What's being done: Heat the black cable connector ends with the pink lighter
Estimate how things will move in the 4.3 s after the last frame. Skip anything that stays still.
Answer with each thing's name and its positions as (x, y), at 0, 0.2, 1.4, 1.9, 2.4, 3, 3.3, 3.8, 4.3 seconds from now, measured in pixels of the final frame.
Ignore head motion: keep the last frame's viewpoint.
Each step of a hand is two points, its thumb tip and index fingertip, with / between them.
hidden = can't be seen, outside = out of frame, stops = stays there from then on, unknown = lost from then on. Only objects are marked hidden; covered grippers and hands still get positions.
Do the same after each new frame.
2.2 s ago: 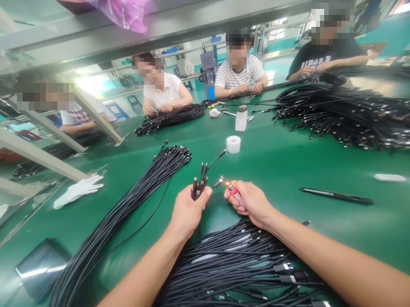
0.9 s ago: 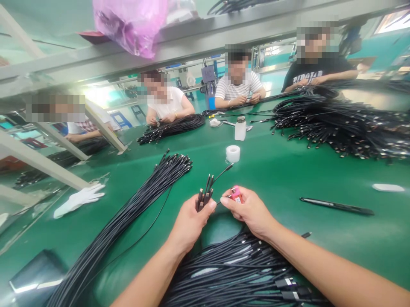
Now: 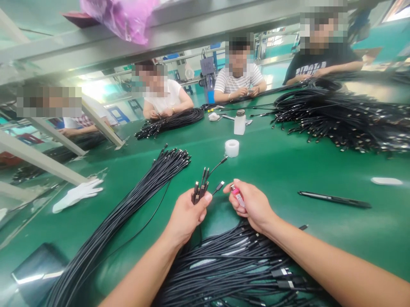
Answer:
pink lighter: (238, 196) (240, 197) (250, 174) (248, 187) (231, 230) (231, 214) (230, 200) (233, 196) (237, 193)
small bunch of black cables: (200, 194) (200, 196) (203, 197) (199, 195) (197, 196) (196, 198) (197, 198) (198, 199) (205, 202)
left hand: (215, 194)/(208, 199) (216, 193)/(209, 200) (217, 197)/(212, 206) (211, 195)/(211, 194) (210, 197)/(207, 193) (212, 199)/(204, 198) (214, 199)/(205, 199) (215, 200)/(206, 200) (222, 208)/(211, 207)
right hand: (232, 179)/(225, 192) (234, 183)/(226, 184) (236, 173)/(240, 180) (234, 187)/(244, 197) (229, 226)/(224, 234) (222, 217)/(221, 223) (220, 200)/(225, 209) (225, 190)/(222, 203) (223, 197)/(223, 196)

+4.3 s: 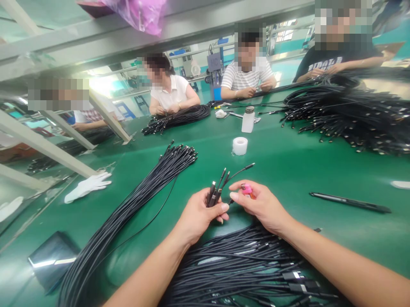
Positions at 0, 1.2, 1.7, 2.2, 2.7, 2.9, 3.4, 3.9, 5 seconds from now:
pink lighter: (247, 190) (255, 190) (261, 185) (271, 176) (270, 176) (271, 175) (268, 175) (252, 186) (254, 190)
right hand: (232, 193)/(231, 193) (236, 190)/(234, 190) (243, 183)/(239, 180) (250, 176)/(249, 176) (250, 175)/(246, 171) (251, 173)/(252, 180) (249, 173)/(261, 183) (237, 191)/(233, 184) (236, 192)/(236, 195)

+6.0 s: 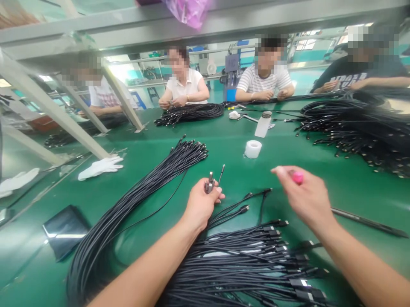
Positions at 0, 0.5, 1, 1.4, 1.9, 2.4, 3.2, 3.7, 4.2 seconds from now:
pink lighter: (250, 216) (241, 227) (259, 187) (258, 195) (259, 192) (254, 195) (232, 178) (230, 177) (240, 171)
small bunch of black cables: (209, 188) (212, 186) (220, 189) (223, 190) (224, 191) (221, 188) (215, 181) (217, 181) (221, 183)
left hand: (223, 188)/(218, 186) (225, 183)/(221, 187) (229, 192)/(223, 195) (230, 193)/(224, 197) (230, 194)/(225, 198) (226, 193)/(222, 194) (219, 189)/(219, 170) (221, 189)/(221, 170) (227, 190)/(229, 172)

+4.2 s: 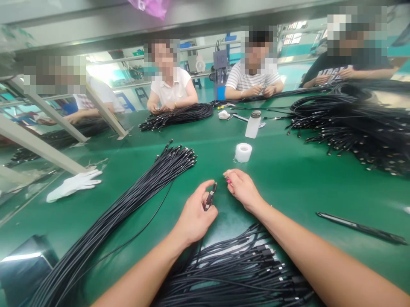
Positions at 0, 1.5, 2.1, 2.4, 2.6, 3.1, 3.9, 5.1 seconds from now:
pink lighter: (229, 182) (224, 192) (226, 188) (225, 187) (222, 193) (229, 183) (233, 178) (234, 177)
small bunch of black cables: (209, 200) (199, 197) (202, 197) (203, 199) (202, 197) (204, 199) (205, 201) (199, 206)
left hand: (215, 208)/(217, 185) (210, 197)/(206, 187) (212, 198)/(208, 179) (214, 199)/(211, 181) (213, 198)/(210, 181) (217, 200)/(215, 188) (216, 200)/(215, 191) (213, 213)/(210, 199)
right hand: (226, 171)/(222, 177) (219, 177)/(216, 191) (224, 180)/(220, 184) (224, 181)/(219, 185) (220, 185)/(217, 190) (215, 187)/(216, 184) (220, 179)/(221, 183) (220, 176)/(221, 181)

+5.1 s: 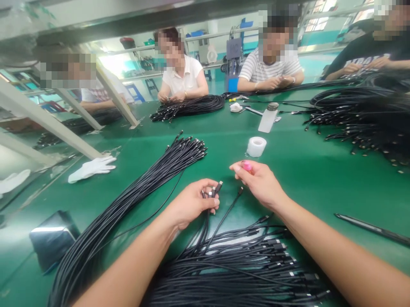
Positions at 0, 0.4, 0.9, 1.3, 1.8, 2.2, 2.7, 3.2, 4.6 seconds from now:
pink lighter: (247, 168) (232, 184) (237, 183) (233, 187) (232, 188) (231, 188) (234, 183) (234, 184) (234, 186)
left hand: (224, 203)/(221, 189) (217, 213)/(217, 193) (221, 216)/(217, 200) (222, 216)/(215, 201) (224, 214)/(216, 201) (225, 213)/(217, 200) (223, 212)/(218, 199) (218, 211)/(217, 199) (222, 210)/(218, 200)
right hand: (233, 166)/(233, 172) (223, 190)/(228, 196) (226, 180)/(226, 184) (220, 195)/(221, 199) (221, 196)/(221, 201) (221, 194)/(225, 202) (222, 185)/(226, 198) (223, 186)/(224, 196) (222, 192)/(218, 194)

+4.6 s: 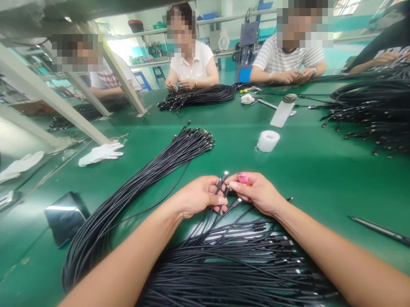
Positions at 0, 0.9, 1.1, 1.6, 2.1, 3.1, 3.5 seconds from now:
pink lighter: (243, 179) (248, 178) (246, 178) (245, 179) (246, 175) (246, 177) (258, 170)
small bunch of black cables: (219, 192) (219, 191) (218, 191) (221, 191) (218, 191) (217, 205) (223, 213)
left hand: (230, 202)/(226, 193) (229, 196)/(224, 190) (229, 198)/(224, 189) (232, 198)/(223, 191) (230, 187)/(223, 192) (234, 192)/(228, 197) (237, 199)/(236, 203)
right hand: (231, 184)/(226, 187) (232, 179)/(233, 185) (232, 179)/(231, 184) (232, 182)/(233, 188) (234, 177)/(236, 184) (232, 184)/(234, 185) (245, 165)/(245, 171)

